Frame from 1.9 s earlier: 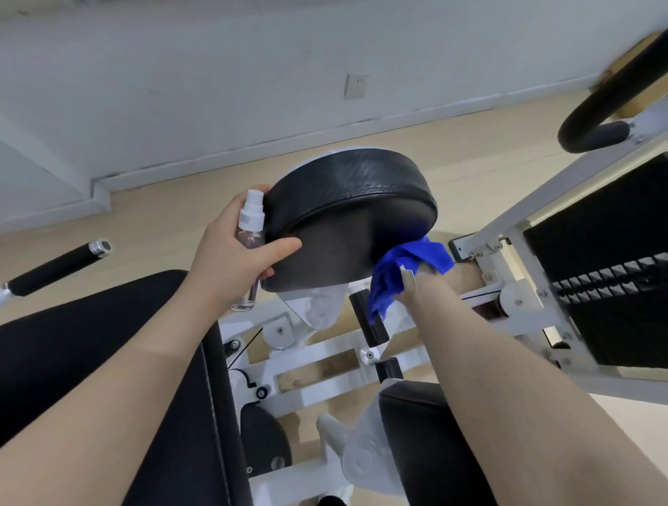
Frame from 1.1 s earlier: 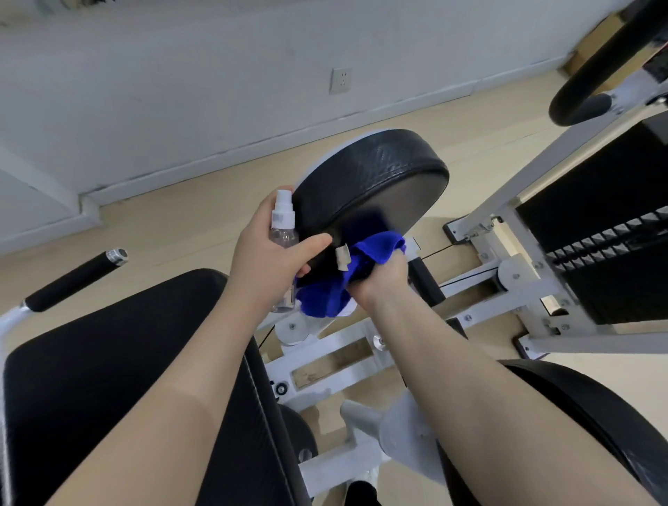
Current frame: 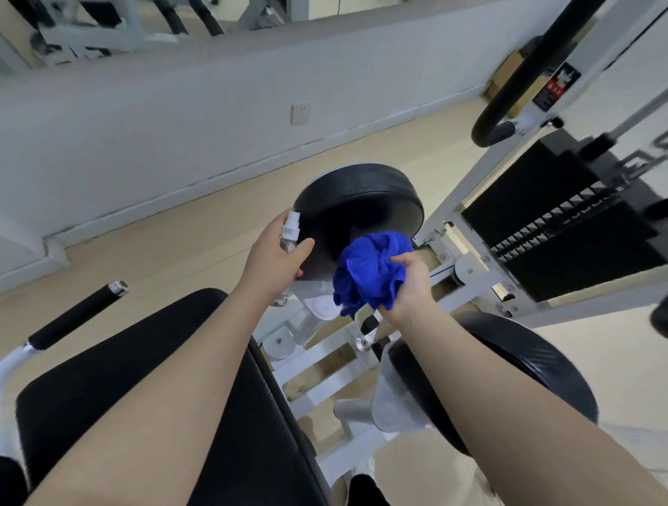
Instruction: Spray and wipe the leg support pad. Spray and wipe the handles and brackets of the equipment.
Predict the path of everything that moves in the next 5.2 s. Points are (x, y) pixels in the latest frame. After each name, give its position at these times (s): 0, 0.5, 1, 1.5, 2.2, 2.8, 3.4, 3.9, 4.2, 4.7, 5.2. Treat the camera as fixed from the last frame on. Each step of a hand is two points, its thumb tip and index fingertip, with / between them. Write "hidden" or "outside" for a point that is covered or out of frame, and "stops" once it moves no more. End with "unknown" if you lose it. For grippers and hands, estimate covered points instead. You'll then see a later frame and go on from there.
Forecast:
small clear spray bottle: (288, 252) (368, 367) (545, 403) outside hidden hidden outside outside outside outside outside
blue cleaning cloth: (371, 271) (399, 335) (566, 504) outside hidden hidden hidden hidden hidden hidden outside
black oval leg support pad: (358, 219) (394, 228) stops
left hand: (310, 236)/(305, 210) (389, 335)/(406, 284) (600, 376)/(627, 304) outside unknown
right hand: (384, 266)/(370, 256) (406, 313)/(398, 282) (551, 445)/(505, 408) outside unknown

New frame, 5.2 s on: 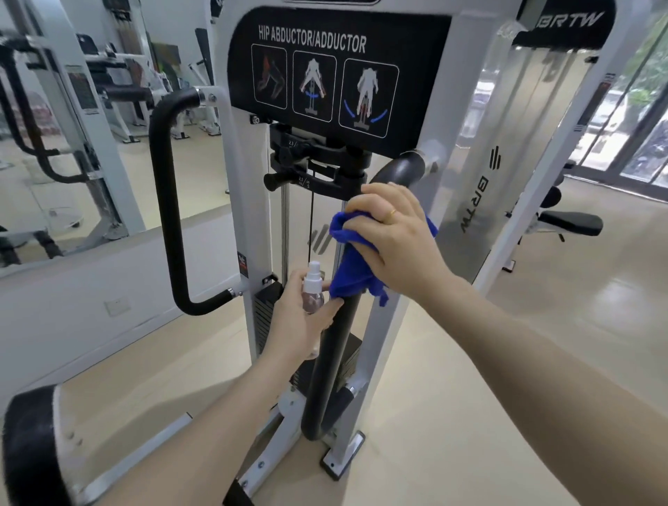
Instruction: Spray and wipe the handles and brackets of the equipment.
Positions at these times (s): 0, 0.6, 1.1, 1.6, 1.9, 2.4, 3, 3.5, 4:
small clear spray bottle: (312, 299) (306, 313) (288, 290) (263, 275) (257, 272) (245, 303) (241, 332) (245, 331) (246, 321)
blue cleaning cloth: (360, 256) (401, 209) (380, 277) (338, 243) (349, 244) (357, 253) (351, 293) (330, 393) (339, 300)
left hand: (341, 296)/(327, 273) (334, 307)/(326, 287) (317, 278)/(308, 260) (288, 269)/(284, 249) (282, 266)/(276, 251) (269, 300)/(266, 288) (262, 331)/(262, 317) (268, 331)/(267, 319) (269, 320)/(268, 306)
right hand: (348, 235)/(346, 234) (408, 166)/(405, 175) (385, 227)/(363, 230) (347, 206)/(405, 199) (343, 222)/(384, 214) (331, 256)/(382, 249) (340, 243)/(360, 251) (325, 322)/(351, 347) (331, 266)/(390, 259)

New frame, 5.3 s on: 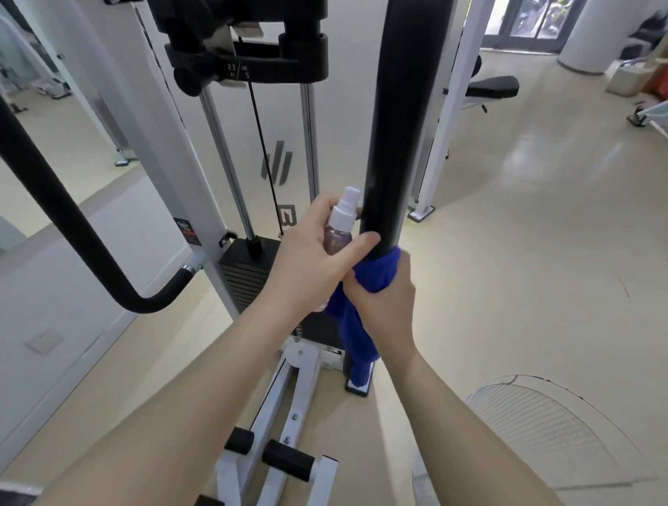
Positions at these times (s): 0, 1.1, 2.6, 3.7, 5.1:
small clear spray bottle: (336, 240) (358, 393) (303, 390) (333, 318) (343, 372)
blue cleaning cloth: (361, 303) (445, 401) (380, 356) (362, 338) (397, 357)
left hand: (375, 233)/(366, 213) (365, 386)/(354, 358) (313, 376)/(306, 370) (353, 303)/(348, 283) (366, 360)/(354, 337)
right hand: (343, 273)/(369, 253) (437, 370)/(437, 373) (355, 363)/(357, 326) (334, 333)/(354, 302) (398, 352)/(395, 360)

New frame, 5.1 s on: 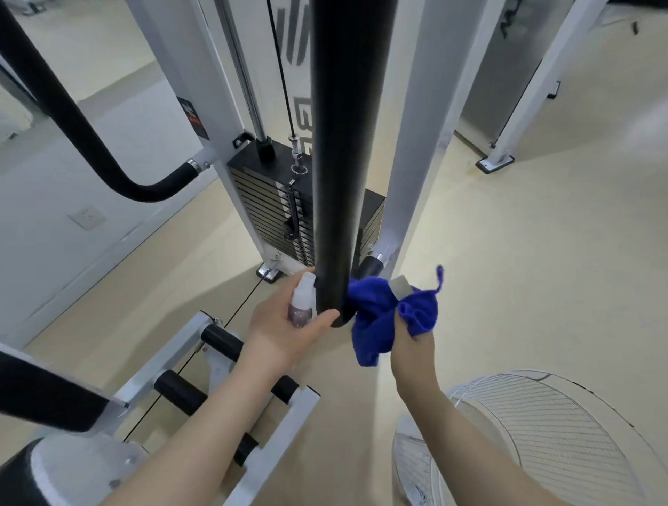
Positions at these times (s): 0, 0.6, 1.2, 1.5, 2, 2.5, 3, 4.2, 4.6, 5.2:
small clear spray bottle: (302, 312) (301, 305) (299, 307) (271, 310) (243, 311) (224, 346) (232, 316) (168, 298) (184, 318) (193, 310)
blue cleaning cloth: (388, 313) (363, 273) (371, 279) (343, 278) (346, 258) (354, 297) (353, 292) (327, 297) (335, 304) (328, 214)
left hand: (337, 306)/(326, 272) (337, 300)/(325, 283) (325, 297)/(320, 287) (286, 279)/(287, 270) (269, 291)/(274, 280) (248, 326)/(255, 320) (260, 294)/(267, 283) (193, 276)/(198, 278) (206, 301)/(206, 304) (217, 295)/(218, 299)
right hand: (392, 307)/(385, 315) (353, 269)/(351, 261) (348, 279)/(341, 287) (380, 225)/(347, 244) (305, 263)/(299, 258) (333, 311)/(335, 314) (368, 269)/(402, 244) (323, 303)/(316, 289) (321, 317)/(316, 307) (333, 244)/(339, 239)

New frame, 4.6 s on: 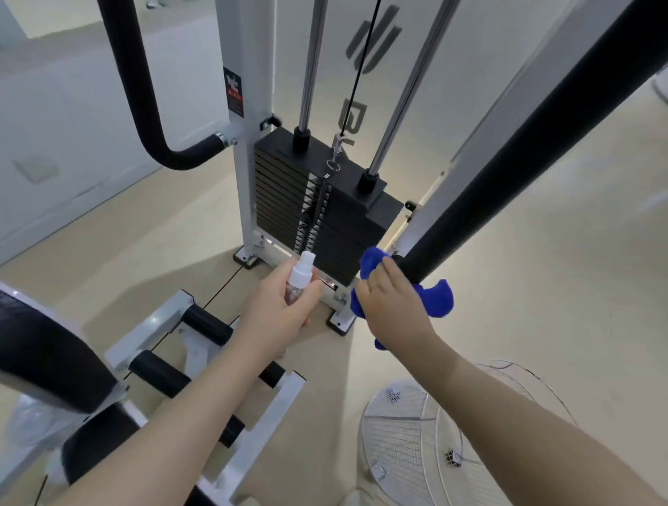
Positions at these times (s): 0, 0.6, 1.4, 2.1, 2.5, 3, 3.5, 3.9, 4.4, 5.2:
small clear spray bottle: (295, 291) (314, 284) (381, 276) (391, 285) (381, 283) (372, 292) (377, 295) (369, 297) (360, 308) (182, 123)
blue cleaning cloth: (399, 292) (439, 217) (415, 250) (395, 295) (403, 296) (456, 268) (417, 297) (400, 263) (406, 312) (305, 264)
left hand: (317, 278)/(319, 280) (338, 273)/(338, 277) (399, 267)/(410, 249) (413, 277)/(417, 265) (402, 266)/(401, 246) (391, 281)/(394, 257) (394, 287)/(399, 264) (383, 289)/(392, 274) (381, 297)/(386, 274) (217, 116)/outside
right hand: (385, 302)/(380, 293) (445, 242)/(440, 239) (412, 265)/(405, 267) (388, 268)/(382, 262) (411, 267)/(404, 277) (428, 274)/(453, 231) (433, 286)/(425, 288) (389, 262)/(380, 265) (436, 284)/(415, 272) (309, 150)/(304, 137)

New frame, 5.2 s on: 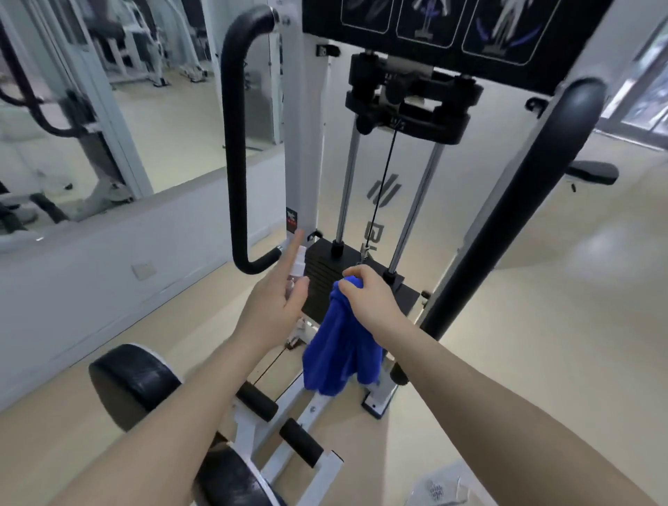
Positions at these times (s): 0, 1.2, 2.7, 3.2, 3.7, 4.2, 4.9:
small clear spray bottle: (294, 280) hidden (213, 107) (210, 109) (209, 105) (209, 108) (180, 127)
blue cleaning cloth: (342, 339) (277, 117) (254, 43) (238, 72) (261, 50) (257, 75) (235, 94)
left hand: (305, 273)/(304, 227) (226, 56)/(223, 27) (233, 97)/(219, 93) (226, 95)/(217, 90) (225, 93)/(215, 88) (227, 95)/(217, 88) (194, 119)/(186, 109)
right hand: (344, 278)/(341, 269) (281, 67)/(280, 60) (221, 40)/(216, 14) (225, 12)/(231, 24) (265, 1)/(260, 5) (253, 18)/(235, 13) (228, 78)/(220, 79)

